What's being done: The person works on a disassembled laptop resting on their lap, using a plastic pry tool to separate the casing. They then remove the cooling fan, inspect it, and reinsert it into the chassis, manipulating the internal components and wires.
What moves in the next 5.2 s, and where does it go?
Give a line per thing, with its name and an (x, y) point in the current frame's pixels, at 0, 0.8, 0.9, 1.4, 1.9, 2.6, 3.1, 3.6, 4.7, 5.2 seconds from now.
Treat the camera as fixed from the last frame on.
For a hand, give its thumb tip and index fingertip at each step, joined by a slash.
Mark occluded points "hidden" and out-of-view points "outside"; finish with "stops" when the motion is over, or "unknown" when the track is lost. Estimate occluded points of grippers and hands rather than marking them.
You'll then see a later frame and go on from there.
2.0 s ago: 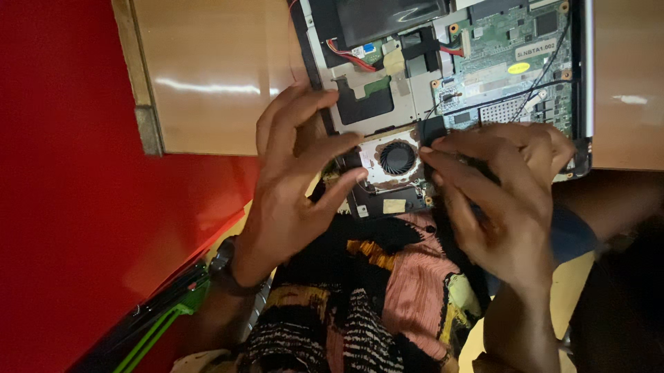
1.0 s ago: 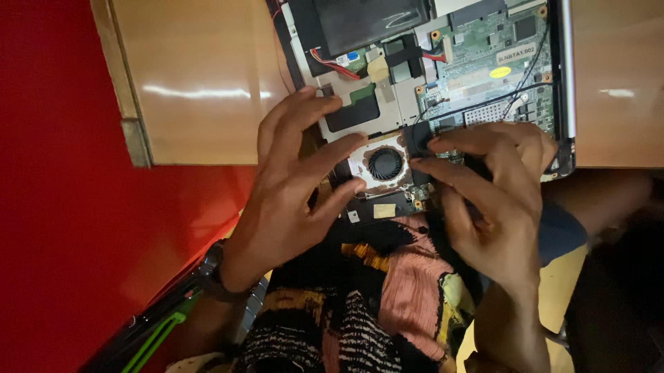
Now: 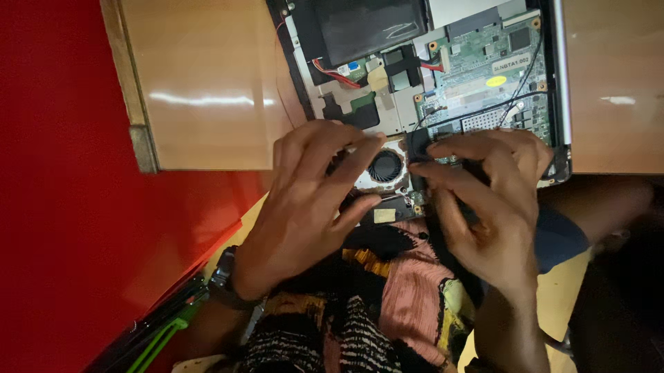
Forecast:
laptop cooling fan: (382, 167) (394, 175) (393, 175) (383, 184) (378, 179) (379, 180) (384, 173) (396, 180) (396, 171) (388, 167)
left hand: (384, 196)/(380, 140) (371, 177)/(396, 144) (370, 181)/(396, 149) (362, 193)/(380, 200) (346, 183)/(364, 183) (372, 210)/(381, 165) (368, 198)/(392, 170) (376, 194)/(419, 166) (374, 189)/(408, 165) (371, 193)/(391, 158)
right hand: (441, 170)/(414, 167) (420, 186)/(427, 167) (417, 190)/(426, 167) (399, 200)/(414, 184) (410, 203)/(417, 193) (403, 211)/(412, 202) (412, 207)/(415, 202) (420, 203)/(423, 201) (498, 177)/(462, 170) (485, 180)/(455, 175)

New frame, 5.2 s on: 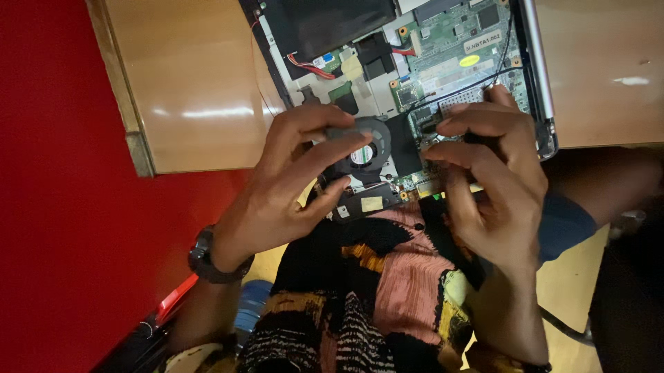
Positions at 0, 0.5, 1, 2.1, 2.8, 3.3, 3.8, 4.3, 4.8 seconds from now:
left hand: (351, 180)/(362, 141) (356, 195)/(346, 133) (362, 196)/(348, 131) (352, 186)/(320, 124) (357, 186)/(334, 138) (360, 179)/(337, 131) (324, 156)/(330, 128) (332, 154)/(329, 123) (325, 156)/(325, 134)
right hand: (459, 157)/(429, 154) (448, 160)/(419, 150) (434, 162)/(407, 150) (389, 171)/(387, 139) (394, 170)/(386, 142) (425, 161)/(394, 139) (425, 166)/(392, 156) (416, 179)/(387, 167) (393, 180)/(390, 175)

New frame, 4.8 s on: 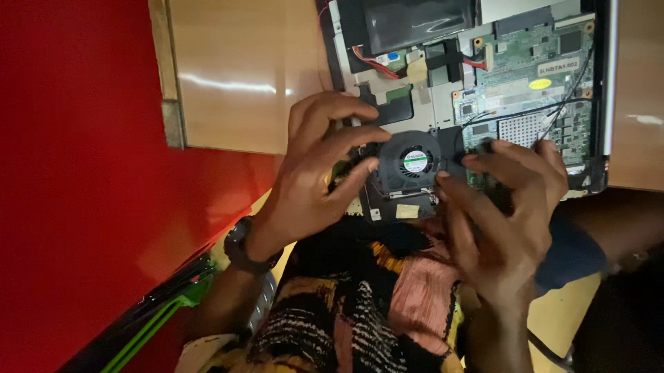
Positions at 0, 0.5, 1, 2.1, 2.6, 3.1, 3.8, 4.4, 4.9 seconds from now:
left hand: (379, 157)/(386, 136) (368, 146)/(382, 134) (369, 142)/(379, 125) (396, 163)/(396, 132) (405, 197)/(400, 129) (402, 204)/(395, 141) (400, 199)/(393, 141) (401, 189)/(391, 132) (403, 180)/(389, 126)
right hand: (444, 191)/(441, 186) (438, 184)/(440, 183) (445, 189)/(438, 183) (458, 208)/(442, 192) (455, 213)/(442, 191) (481, 220)/(444, 199) (453, 207)/(443, 196) (450, 206)/(445, 190) (443, 202)/(445, 182)

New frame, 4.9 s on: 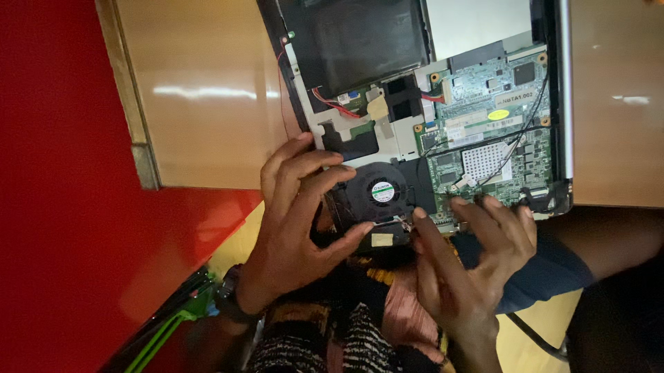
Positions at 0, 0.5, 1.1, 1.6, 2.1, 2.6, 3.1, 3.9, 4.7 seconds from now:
laptop cooling fan: (379, 192) (378, 191) (375, 194) (370, 191) (374, 191) (374, 191) (374, 191) (361, 200) (437, 188)
left hand: (372, 220)/(352, 172) (369, 219)/(352, 170) (289, 177)/(294, 160) (290, 174)/(298, 157) (300, 181)/(311, 159) (297, 184)/(307, 175) (296, 191)/(308, 181) (286, 200)/(299, 191) (298, 199)/(306, 191)
right hand: (415, 235)/(414, 217) (416, 238)/(413, 219) (385, 224)/(403, 196) (380, 212)/(386, 195) (440, 216)/(443, 205) (448, 216)/(448, 213) (445, 216)/(447, 212) (362, 221)/(336, 169) (400, 198)/(430, 140)

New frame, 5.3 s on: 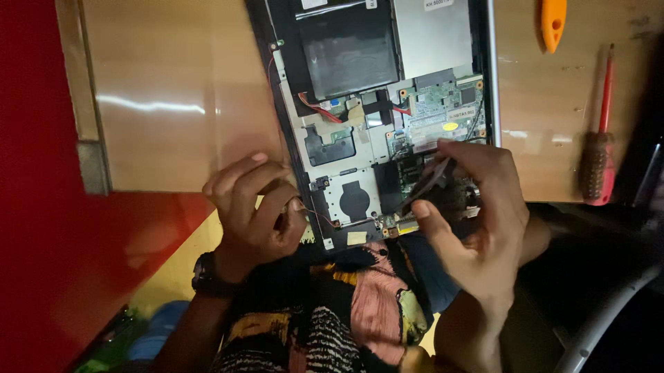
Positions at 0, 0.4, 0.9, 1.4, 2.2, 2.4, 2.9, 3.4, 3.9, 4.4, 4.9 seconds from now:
laptop cooling fan: (431, 182) (423, 186) (437, 187) (432, 187) (423, 184) (427, 185) (433, 190) (432, 194) (416, 195) (407, 194) (399, 189)
left hand: (288, 196)/(294, 191) (286, 195)/(293, 190) (286, 197)/(291, 191) (285, 198)/(290, 192) (289, 201)/(294, 191) (288, 201)/(294, 191) (381, 208)/(381, 203) (403, 211)/(400, 208) (398, 212)/(393, 215) (387, 213)/(386, 218) (378, 213)/(379, 220)
right hand: (419, 198)/(442, 150) (447, 188)/(448, 184) (460, 182)/(464, 167) (452, 192)/(472, 164) (444, 188)/(464, 156) (450, 188)/(470, 156) (457, 194)/(479, 166) (460, 197)/(480, 169) (452, 210)/(455, 167) (434, 216)/(451, 165) (423, 239)/(414, 229)

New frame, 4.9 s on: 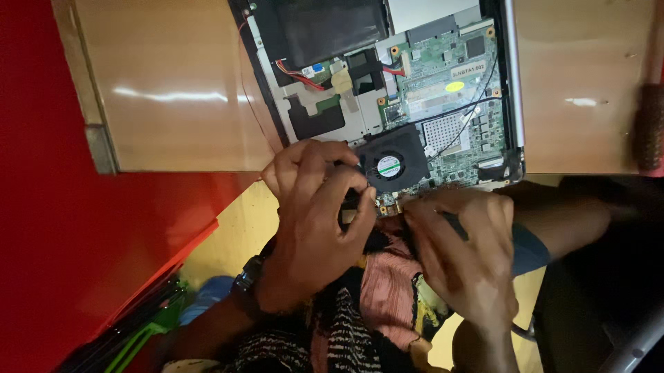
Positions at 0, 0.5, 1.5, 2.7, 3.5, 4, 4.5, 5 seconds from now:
laptop cooling fan: (392, 162) (391, 161) (379, 165) (375, 162) (376, 167) (386, 162) stops
left hand: (364, 188)/(362, 196) (360, 189)/(358, 192) (382, 186)/(381, 156) (394, 211)/(397, 198) (395, 205)/(394, 202) (393, 186)/(401, 190) (402, 182)/(409, 187) (396, 182)/(406, 190)
right hand: (418, 217)/(407, 206) (411, 214)/(402, 200) (416, 208)/(409, 196) (402, 210)/(417, 204) (404, 206)/(413, 203) (406, 211)/(415, 195) (418, 204)/(424, 196) (413, 211)/(418, 203)

